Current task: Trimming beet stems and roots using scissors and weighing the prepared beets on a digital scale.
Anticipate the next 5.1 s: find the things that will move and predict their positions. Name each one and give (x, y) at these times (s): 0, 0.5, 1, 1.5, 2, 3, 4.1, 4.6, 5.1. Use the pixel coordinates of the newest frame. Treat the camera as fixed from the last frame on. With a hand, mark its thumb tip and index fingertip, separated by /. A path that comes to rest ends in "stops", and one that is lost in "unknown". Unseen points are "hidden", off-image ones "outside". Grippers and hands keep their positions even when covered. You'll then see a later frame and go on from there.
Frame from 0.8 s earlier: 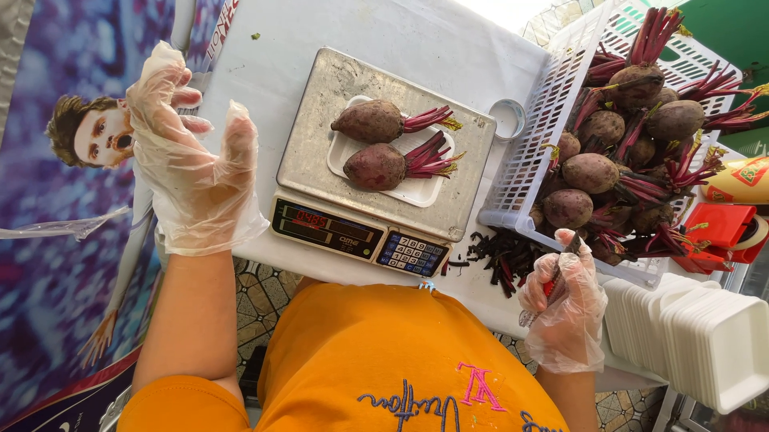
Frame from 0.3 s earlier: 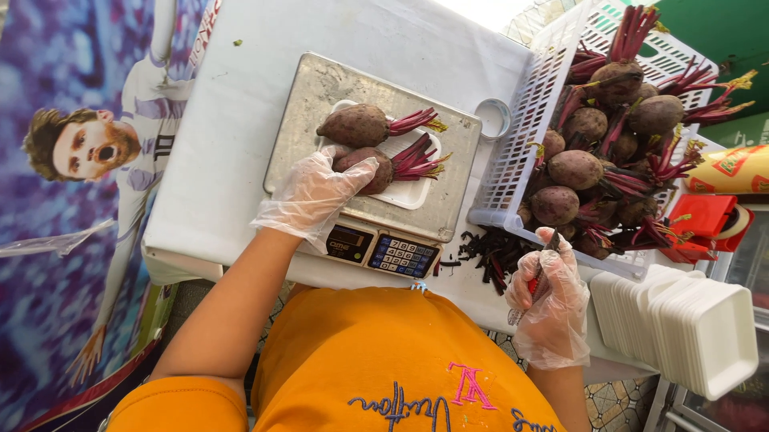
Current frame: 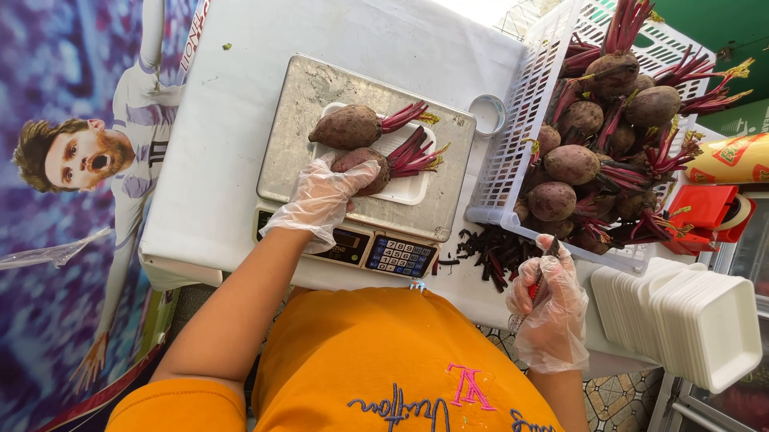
white foam tray: (390, 168) (390, 168) (390, 168) (390, 168) (390, 168) (390, 168) (390, 168) (390, 168) (388, 148)
small red-handled scissors: (540, 276) (534, 274) (537, 282) (544, 291) (543, 293) (535, 286) (518, 283) hidden hidden
left hand: (374, 163)/(350, 157) (380, 173)/(357, 160) (295, 145)/(282, 128) (379, 139)/(375, 109) (387, 151)/(360, 120) (393, 198)/(387, 133) (77, 158)/(38, 141) (195, 158)/(193, 146) (317, 127)/(311, 133)
right hand: (551, 263)/(542, 243) (540, 262)/(533, 245) (532, 289)/(536, 271) (527, 291)/(542, 279) (529, 293)/(541, 282) (521, 289)/(533, 276) (531, 288)/(558, 274) (456, 229)/(463, 207) (426, 185)/(430, 167)

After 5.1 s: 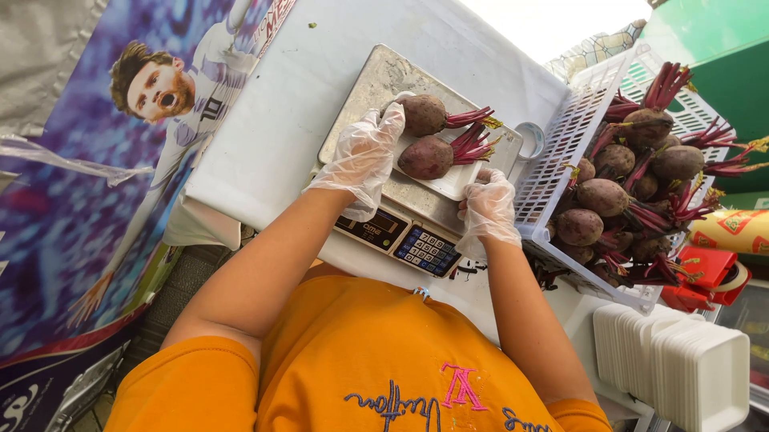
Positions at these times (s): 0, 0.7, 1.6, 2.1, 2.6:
left hand: (397, 108)/(379, 116) (274, 85)/(273, 89) (269, 85)/(263, 88) (409, 106)/(400, 103) (427, 125)/(405, 126)
right hand: (468, 189)/(473, 175) (526, 214)/(535, 202) (521, 211)/(533, 197) (476, 194)/(476, 173) (470, 192)/(472, 171)

